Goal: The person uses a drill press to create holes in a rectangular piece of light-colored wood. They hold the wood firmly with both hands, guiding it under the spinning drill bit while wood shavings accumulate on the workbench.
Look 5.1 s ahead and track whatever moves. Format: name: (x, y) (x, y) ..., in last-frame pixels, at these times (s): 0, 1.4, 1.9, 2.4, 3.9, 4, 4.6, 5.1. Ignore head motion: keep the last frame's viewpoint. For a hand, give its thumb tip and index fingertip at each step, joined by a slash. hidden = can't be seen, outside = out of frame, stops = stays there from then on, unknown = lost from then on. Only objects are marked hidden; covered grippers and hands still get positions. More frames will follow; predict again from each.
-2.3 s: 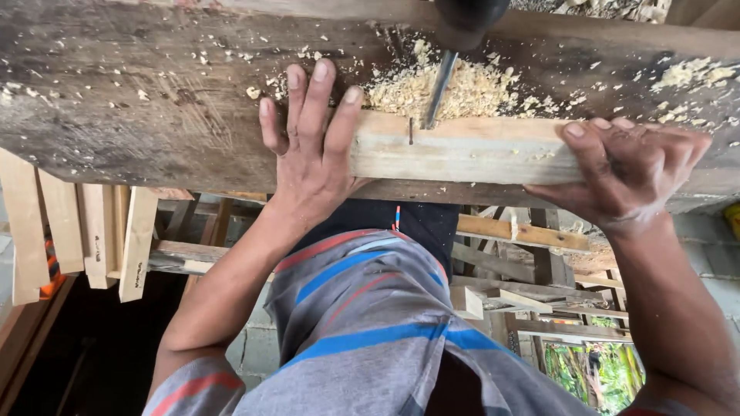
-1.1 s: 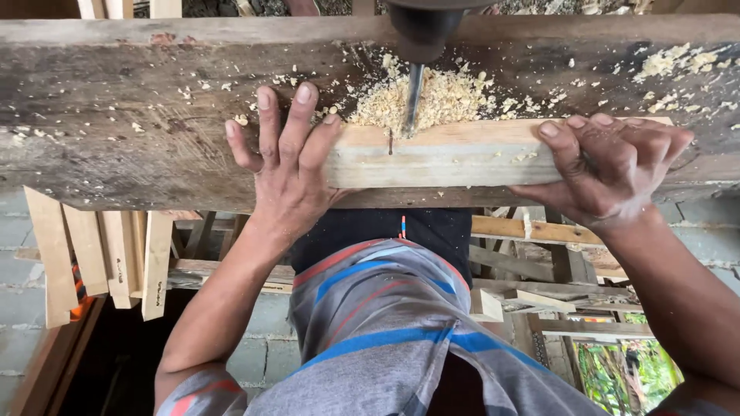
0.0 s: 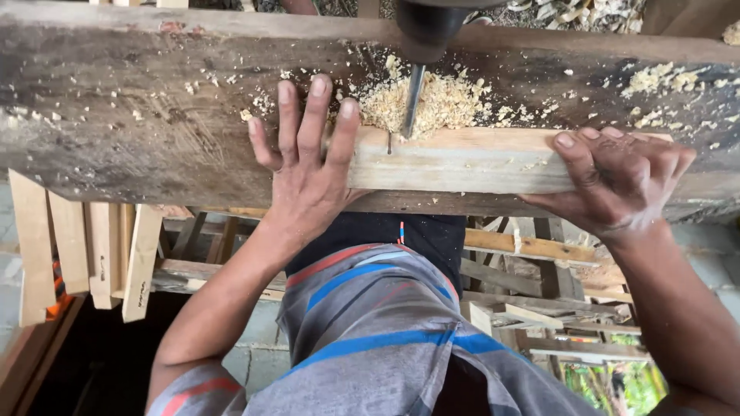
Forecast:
light-colored rectangular wood block: (486, 159) (469, 184) (467, 238) (485, 215) (452, 175) (453, 175) (449, 171) (451, 167)
left hand: (346, 125)/(349, 107) (399, 215)/(344, 131) (471, 315)/(444, 235) (235, 237)/(148, 222) (366, 201)/(338, 151) (364, 203)/(340, 150) (358, 186)/(336, 146) (361, 183)/(334, 141)
right hand: (518, 199)/(560, 137) (497, 222)/(551, 159) (506, 254)/(544, 195) (515, 249)/(562, 195) (495, 208)/(549, 158) (495, 208)/(549, 157) (494, 204)/(548, 153) (498, 201)/(553, 147)

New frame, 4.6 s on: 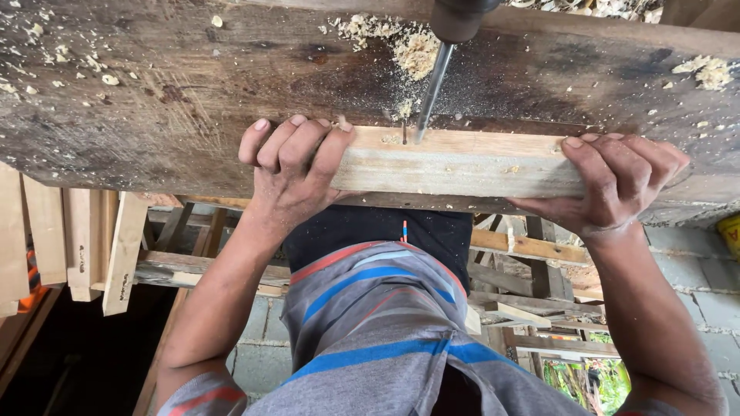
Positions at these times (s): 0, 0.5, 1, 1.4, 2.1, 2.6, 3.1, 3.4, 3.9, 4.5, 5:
light-colored rectangular wood block: (465, 162) (467, 158) (469, 152) (468, 151) (472, 159) (476, 153) stops
left hand: (367, 175)/(345, 131) (371, 173)/(343, 126) (356, 144)/(346, 119) (384, 180)/(346, 112) (392, 186)/(345, 132) (393, 173)/(349, 119) (389, 180)/(344, 141) (389, 188)/(350, 127) (383, 184)/(357, 116) (393, 162)/(362, 117) (389, 193)/(357, 116)
right hand: (509, 199)/(568, 146) (513, 196)/(574, 140) (515, 191)/(579, 137) (515, 189)/(586, 136) (522, 198)/(577, 138) (517, 194)/(579, 139) (523, 194)/(576, 133) (519, 198)/(583, 143) (517, 198)/(587, 145) (525, 200)/(594, 144) (524, 202)/(597, 141)

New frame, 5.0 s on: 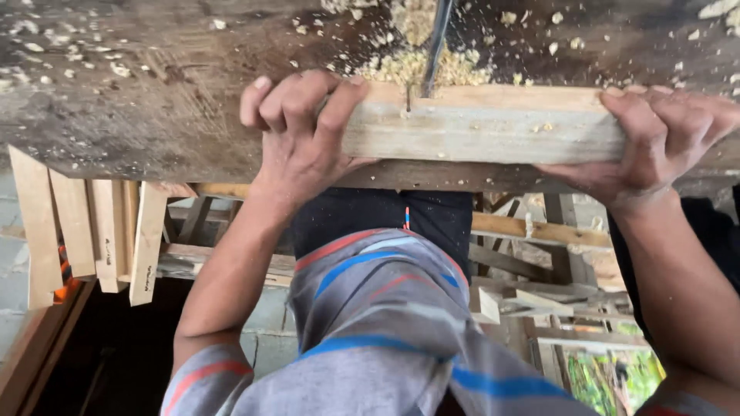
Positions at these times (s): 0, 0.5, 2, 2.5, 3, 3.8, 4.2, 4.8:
light-colored rectangular wood block: (486, 122) (486, 121) (471, 130) (472, 124) (476, 126) (501, 127) (508, 129) (517, 132)
left hand: (392, 164)/(356, 85) (394, 138)/(355, 87) (386, 169)/(346, 94) (385, 150)/(347, 90) (395, 124)/(343, 92) (406, 118)/(373, 90) (411, 121)/(379, 93) (424, 137)/(385, 93)
right hand: (537, 171)/(615, 100) (545, 164)/(619, 94) (522, 175)/(608, 101) (526, 171)/(599, 98) (535, 173)/(611, 101) (556, 178)/(634, 105) (564, 181)/(640, 106) (568, 180)/(647, 109)

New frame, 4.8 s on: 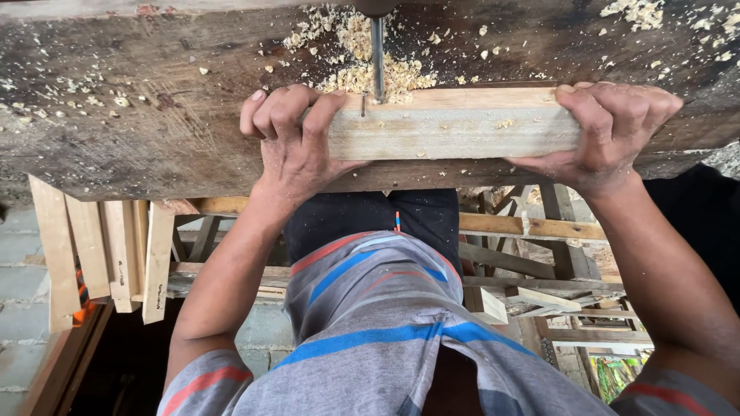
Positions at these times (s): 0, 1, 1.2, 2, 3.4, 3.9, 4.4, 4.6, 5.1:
light-colored rectangular wood block: (456, 124) (454, 122) (451, 122) (431, 120) (426, 118) (445, 118) (448, 115) (440, 115) (425, 118)
left hand: (379, 135)/(336, 99) (376, 136)/(335, 99) (375, 136)/(332, 97) (355, 137)/(311, 95) (350, 133)/(302, 98) (379, 147)/(325, 98) (367, 130)/(330, 95) (366, 136)/(322, 95) (356, 145)/(307, 96)
right hand: (509, 162)/(565, 94) (506, 164)/(559, 91) (505, 163)/(557, 90) (484, 160)/(536, 84) (483, 155)/(531, 81) (510, 154)/(559, 81) (508, 150)/(559, 78) (502, 150)/(556, 75) (486, 154)/(534, 80)

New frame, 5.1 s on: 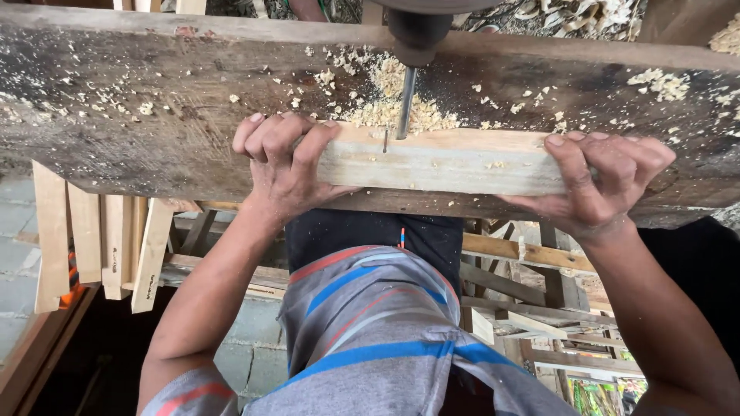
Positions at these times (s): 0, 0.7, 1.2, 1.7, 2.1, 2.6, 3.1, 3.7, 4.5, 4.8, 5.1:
light-colored rectangular wood block: (444, 161) (433, 171) (434, 170) (431, 170) (431, 169) (429, 169) (430, 168) (430, 168) (429, 167) stops
left hand: (372, 178)/(330, 127) (353, 197)/(322, 146) (357, 194)/(324, 146) (356, 196)/(326, 145) (355, 194)/(325, 144) (349, 197)/(324, 145) (350, 196)/(324, 144) (347, 196)/(324, 143) (346, 193)/(322, 140) (343, 197)/(320, 139) (345, 189)/(321, 134)
right hand: (499, 200)/(555, 137) (479, 207)/(526, 154) (484, 204)/(525, 154) (482, 202)/(528, 153) (482, 205)/(526, 153) (481, 204)/(528, 152) (483, 203)/(528, 151) (482, 203)/(530, 148) (483, 204)/(533, 146) (482, 202)/(535, 143) (485, 199)/(538, 140)

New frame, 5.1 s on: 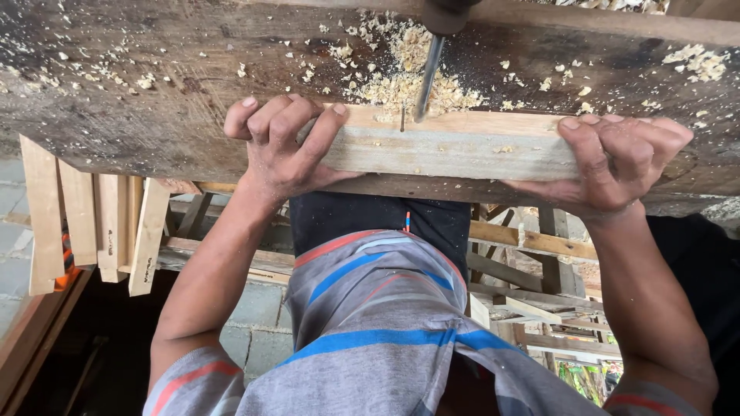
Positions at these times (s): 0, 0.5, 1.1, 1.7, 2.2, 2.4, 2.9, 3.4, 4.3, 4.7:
light-colored rectangular wood block: (452, 142) (451, 141) (459, 145) (467, 143) (465, 141) (463, 142) (460, 142) (443, 148) (441, 143) (442, 139)
left hand: (363, 169)/(339, 110) (362, 160)/(340, 110) (380, 179)/(347, 121) (386, 172)/(353, 106) (382, 158)/(349, 105) (375, 173)/(344, 115) (377, 173)/(344, 110) (361, 179)/(335, 123) (360, 168)/(334, 116) (357, 160)/(330, 112)
right hand: (507, 183)/(568, 121) (504, 181)/(569, 123) (508, 183)/(565, 127) (512, 187)/(577, 130) (509, 185)/(569, 126) (514, 186)/(564, 121) (508, 184)/(563, 122) (490, 184)/(544, 130) (491, 182)/(541, 130) (493, 178)/(546, 128)

